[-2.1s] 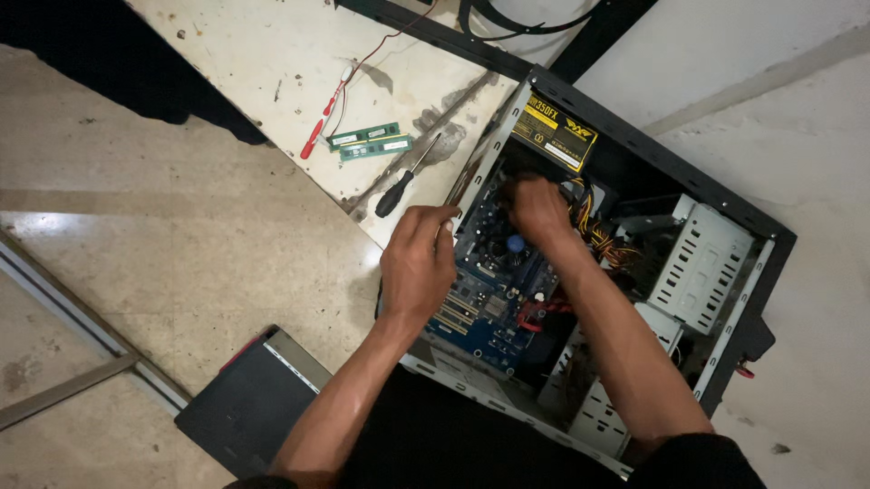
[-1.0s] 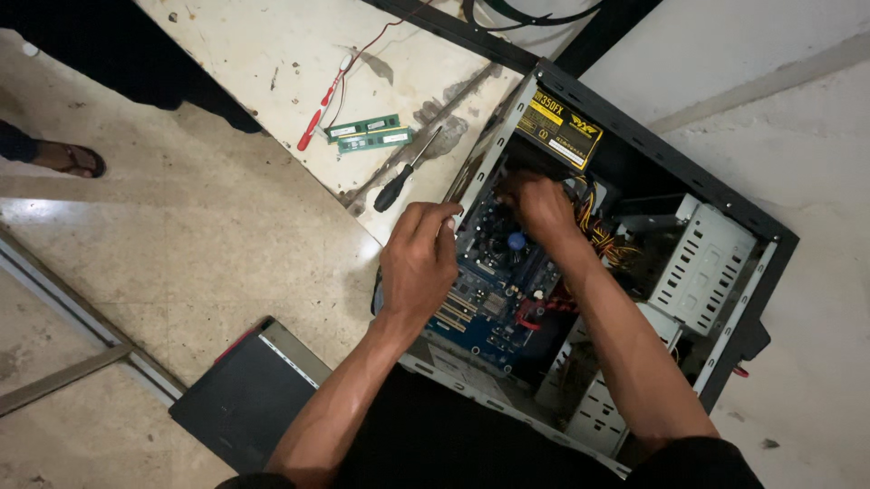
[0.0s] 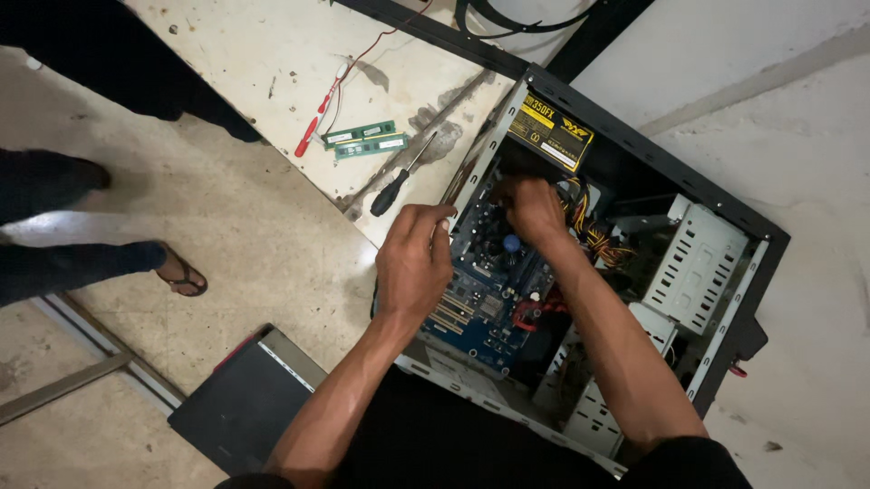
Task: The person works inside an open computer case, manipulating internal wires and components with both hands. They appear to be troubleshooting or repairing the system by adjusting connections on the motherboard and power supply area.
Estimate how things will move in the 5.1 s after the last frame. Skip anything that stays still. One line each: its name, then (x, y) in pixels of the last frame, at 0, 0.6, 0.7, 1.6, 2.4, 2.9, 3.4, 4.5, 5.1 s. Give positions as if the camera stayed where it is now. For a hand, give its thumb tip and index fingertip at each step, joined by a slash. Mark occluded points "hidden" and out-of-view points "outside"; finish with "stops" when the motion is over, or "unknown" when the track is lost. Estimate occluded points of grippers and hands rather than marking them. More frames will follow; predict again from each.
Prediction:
thin multicolored cable with connector: (503, 192) hidden hidden hidden (503, 174) (502, 177) hidden hidden hidden
left hand: (441, 222)/(453, 210) (438, 219)/(450, 206) (436, 220)/(452, 208) (436, 222)/(451, 212) (451, 227)/(464, 217) (448, 223)/(461, 213) (444, 224)/(459, 209) (433, 221)/(453, 208) (425, 208)/(442, 199)
right hand: (502, 203)/(500, 200) (506, 201)/(507, 206) (508, 202)/(511, 214) (508, 192)/(510, 202) (506, 187)/(508, 191) (505, 196)/(507, 203) (494, 200)/(501, 202) (496, 194)/(503, 198) (507, 195)/(510, 211)

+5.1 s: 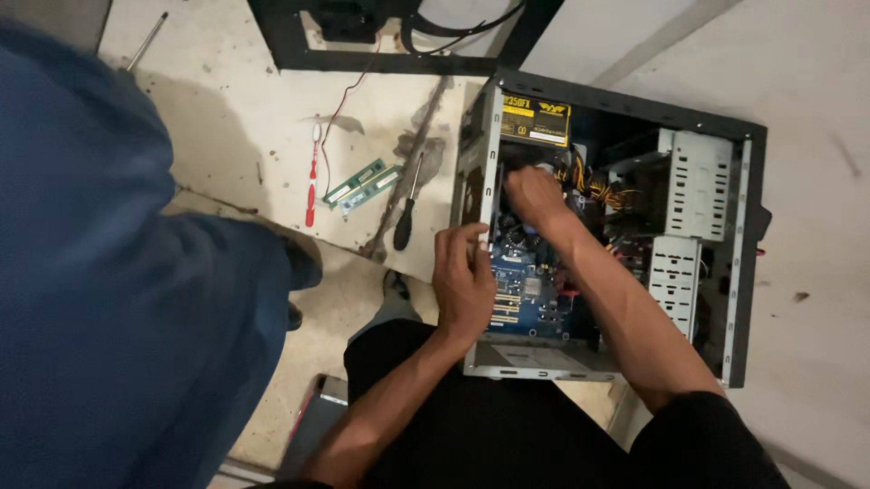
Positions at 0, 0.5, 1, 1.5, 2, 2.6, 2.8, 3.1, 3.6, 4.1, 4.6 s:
thin multicolored cable with connector: hidden hidden (529, 169) (546, 157) (528, 162) (533, 164) (523, 171) (532, 165) (534, 164) (522, 165) (525, 161)
left hand: (474, 242)/(485, 229) (480, 240)/(492, 227) (492, 231)/(503, 216) (494, 227)/(498, 216) (489, 225)/(500, 213) (485, 219)/(498, 208) (486, 222)/(499, 210) (484, 222)/(497, 211) (485, 224)/(497, 214) stops
right hand: (514, 187)/(520, 199) (518, 191)/(521, 201) (506, 212)/(497, 198) (559, 169)/(562, 155) (513, 178)/(510, 177) (516, 192)/(520, 191) (523, 193)/(522, 201) (523, 183)/(523, 193) (523, 192)/(522, 197) (509, 213)/(505, 196) (515, 190)/(504, 174)

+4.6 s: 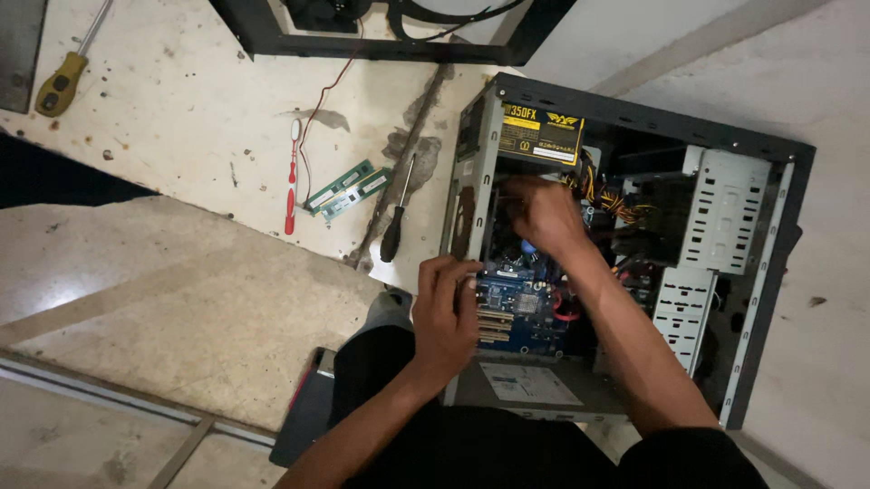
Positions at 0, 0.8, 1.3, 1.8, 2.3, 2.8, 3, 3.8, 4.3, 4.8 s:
right hand: (514, 212)/(503, 192) (514, 211)/(515, 213) (501, 208)/(504, 204) (507, 213)/(506, 220) (515, 224)/(518, 215) (507, 208)/(503, 202) (512, 208)/(517, 196) (516, 217)/(517, 224) (502, 208)/(499, 205) (504, 216)/(502, 199)

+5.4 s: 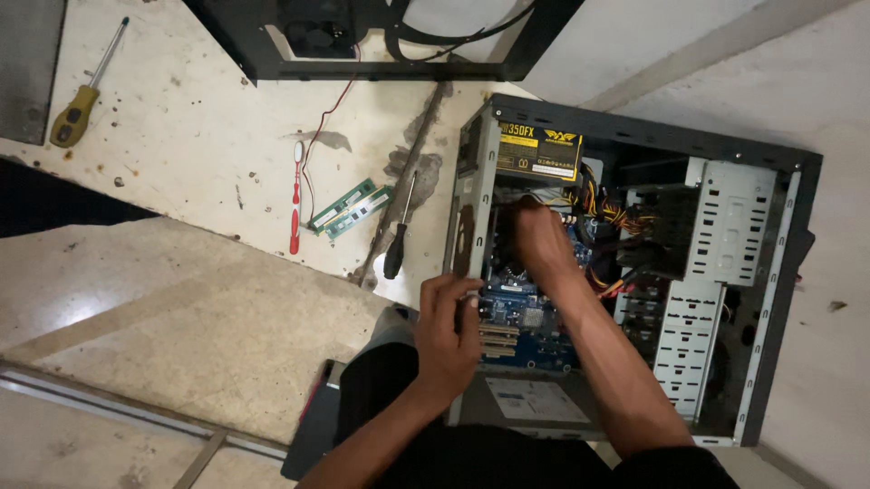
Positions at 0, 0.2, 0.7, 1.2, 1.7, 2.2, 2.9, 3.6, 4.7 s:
right hand: (518, 236)/(519, 242) (522, 230)/(521, 238) (520, 231)/(520, 242) (528, 230)/(527, 235) (503, 242)/(501, 225) (503, 245)/(498, 227) (496, 233)/(500, 233) (505, 227)/(496, 213) (504, 226)/(496, 215)

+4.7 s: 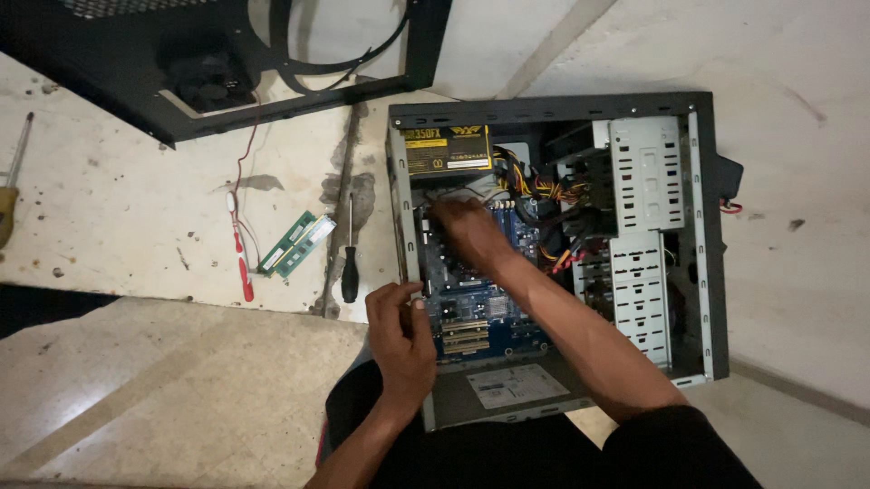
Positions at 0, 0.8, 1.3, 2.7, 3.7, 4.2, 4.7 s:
left hand: (417, 302)/(417, 285) (408, 303)/(411, 290) (398, 302)/(409, 287) (398, 304)/(409, 289) (398, 309)/(411, 293) (423, 331)/(413, 308) (441, 362)/(408, 347)
right hand: (440, 225)/(430, 216) (468, 215)/(469, 218) (464, 222)/(466, 226) (465, 224)/(470, 224) (458, 221)/(437, 216) (449, 235)/(444, 221) (448, 229)/(445, 223)

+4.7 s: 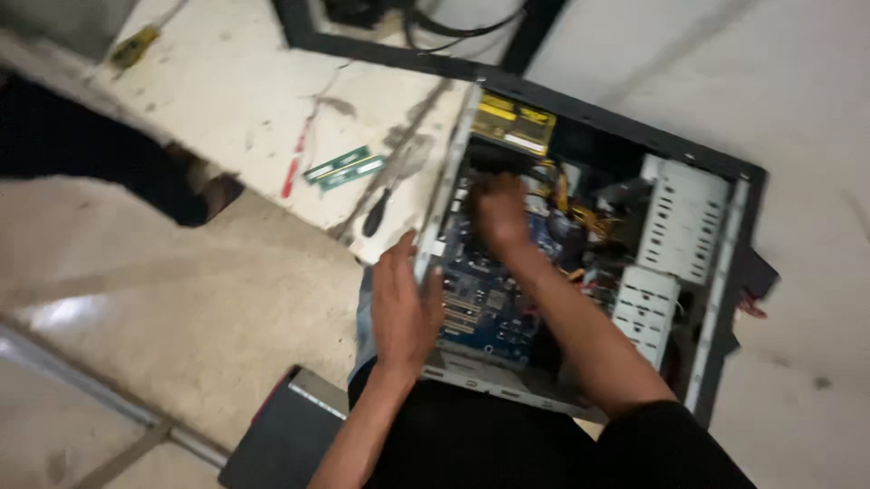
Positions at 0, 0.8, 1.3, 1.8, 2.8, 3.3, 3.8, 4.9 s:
left hand: (434, 267)/(413, 231) (443, 258)/(424, 215) (440, 258)/(414, 216) stops
right hand: (480, 204)/(480, 198) (487, 200)/(486, 206) (489, 198)/(487, 196) (480, 197)/(476, 194) (492, 186)/(502, 183) (493, 198)/(496, 194) (494, 194)/(500, 199) (469, 212)/(474, 205)

